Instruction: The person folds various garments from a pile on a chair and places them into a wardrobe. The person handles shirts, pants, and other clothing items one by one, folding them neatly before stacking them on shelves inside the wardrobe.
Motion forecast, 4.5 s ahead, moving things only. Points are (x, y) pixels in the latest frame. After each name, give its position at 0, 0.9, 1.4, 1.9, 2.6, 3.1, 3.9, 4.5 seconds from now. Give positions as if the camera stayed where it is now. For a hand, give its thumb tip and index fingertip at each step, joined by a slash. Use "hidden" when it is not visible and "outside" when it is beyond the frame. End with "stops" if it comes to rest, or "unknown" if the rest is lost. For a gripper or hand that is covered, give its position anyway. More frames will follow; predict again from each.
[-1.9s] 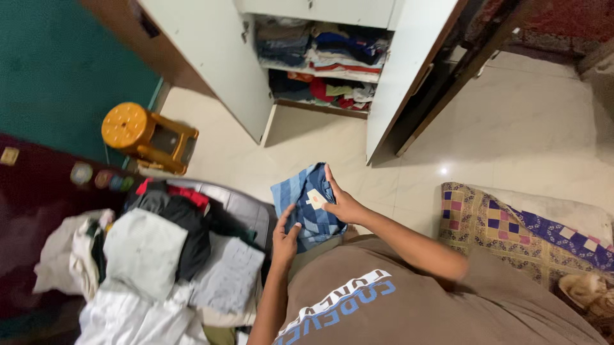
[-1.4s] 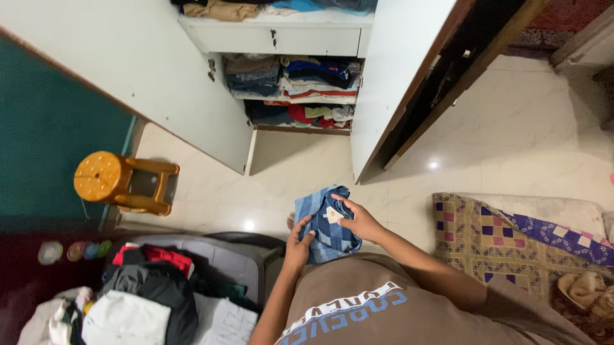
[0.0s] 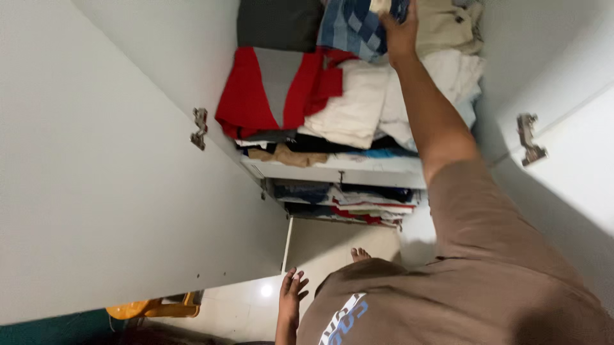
blue checked garment: (357, 27) (348, 44) stops
left hand: (296, 277)/(294, 268) (300, 264)/(302, 255) (316, 301)/(317, 292) outside outside outside outside outside
right hand: (382, 21)/(397, 2) (373, 226)/(370, 227) (366, 292)/(361, 285) outside outside outside outside outside

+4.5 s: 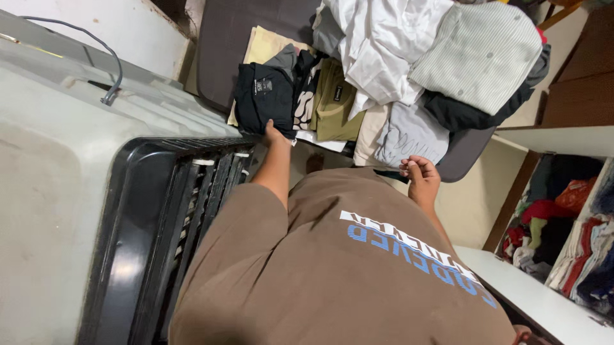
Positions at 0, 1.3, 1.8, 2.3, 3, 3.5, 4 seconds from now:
stack of black, grey and yellow clothes: (269, 86) (441, 222) (522, 286) (593, 301) outside outside outside
left hand: (271, 117)/(270, 130) (363, 185)/(371, 153) (442, 199)/(442, 192) (521, 212)/(511, 219) outside outside outside
right hand: (412, 163)/(411, 159) (431, 204)/(423, 184) (491, 276)/(491, 260) (540, 294)/(543, 277) outside outside outside

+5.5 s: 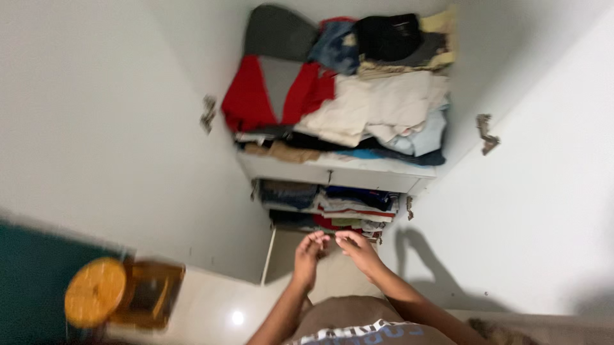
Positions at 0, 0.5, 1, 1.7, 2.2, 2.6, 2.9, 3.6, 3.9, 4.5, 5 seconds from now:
light grey lettered shirt: outside outside outside outside outside outside outside outside outside (340, 327) (383, 125)
left hand: (320, 241)/(324, 235) outside outside outside outside outside outside outside outside (264, 309)/(288, 287) (314, 117)/(331, 119)
right hand: (340, 239)/(337, 235) outside outside outside outside outside outside outside outside (392, 315)/(403, 289) (430, 133)/(462, 109)

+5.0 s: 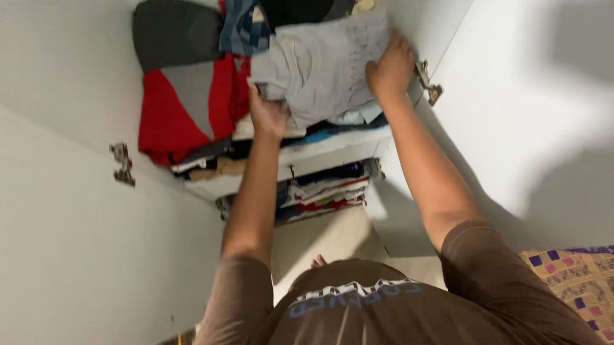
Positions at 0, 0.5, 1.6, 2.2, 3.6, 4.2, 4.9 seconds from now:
light grey lettered shirt: (321, 69) (325, 47) (310, 77) stops
beige folded trousers: outside outside outside outside outside (384, 324) (256, 62)
left hand: (248, 83)/(268, 81) (307, 239)/(310, 233) outside outside outside (361, 339)/(343, 325) (256, 206)/(232, 195)
right hand: (371, 63)/(393, 28) (331, 72)/(352, 39) outside/(376, 344) outside outside (389, 298)/(376, 284) (287, 47)/(298, 25)

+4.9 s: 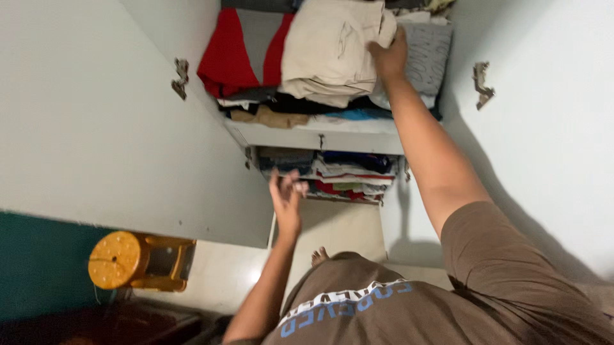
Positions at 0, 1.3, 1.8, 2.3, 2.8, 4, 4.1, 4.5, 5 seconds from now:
beige folded trousers: (336, 50) (312, 57) stops
left hand: (296, 186)/(276, 170) (316, 250)/(311, 241) outside/(289, 344) outside outside outside outside outside outside
right hand: (368, 42)/(385, 23) (371, 239)/(362, 232) (336, 310)/(328, 307) outside outside outside outside outside outside

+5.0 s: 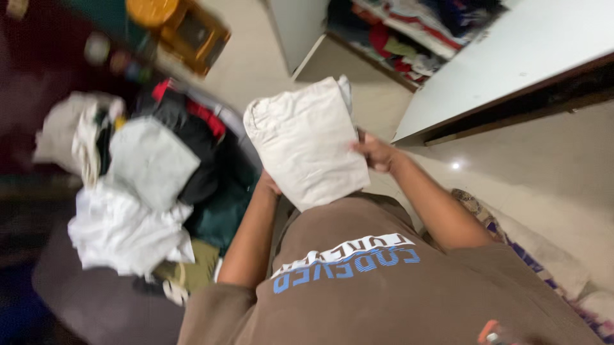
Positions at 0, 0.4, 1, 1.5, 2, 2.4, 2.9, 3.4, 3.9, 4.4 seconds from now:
off-white and patterned folded clothes: (307, 142) (394, 137) (488, 7) outside outside outside hidden hidden hidden hidden
pale striped button shirt: (153, 161) (153, 161) (153, 161) (153, 161) (153, 161) (153, 161) (153, 161) (153, 161) (149, 110) (140, 119)
left hand: (276, 139)/(301, 135) (334, 129)/(353, 127) (433, 26)/outside outside outside outside (334, 94)/(336, 91) (266, 157)/(267, 154) (241, 169)/(243, 165) (192, 169)/(201, 156)
right hand: (347, 145)/(342, 125) (404, 157)/(400, 147) (474, 59)/(483, 43) outside outside outside (348, 62)/(348, 67) (308, 126)/(313, 133) (199, 144)/(170, 133) (173, 128)/(160, 124)

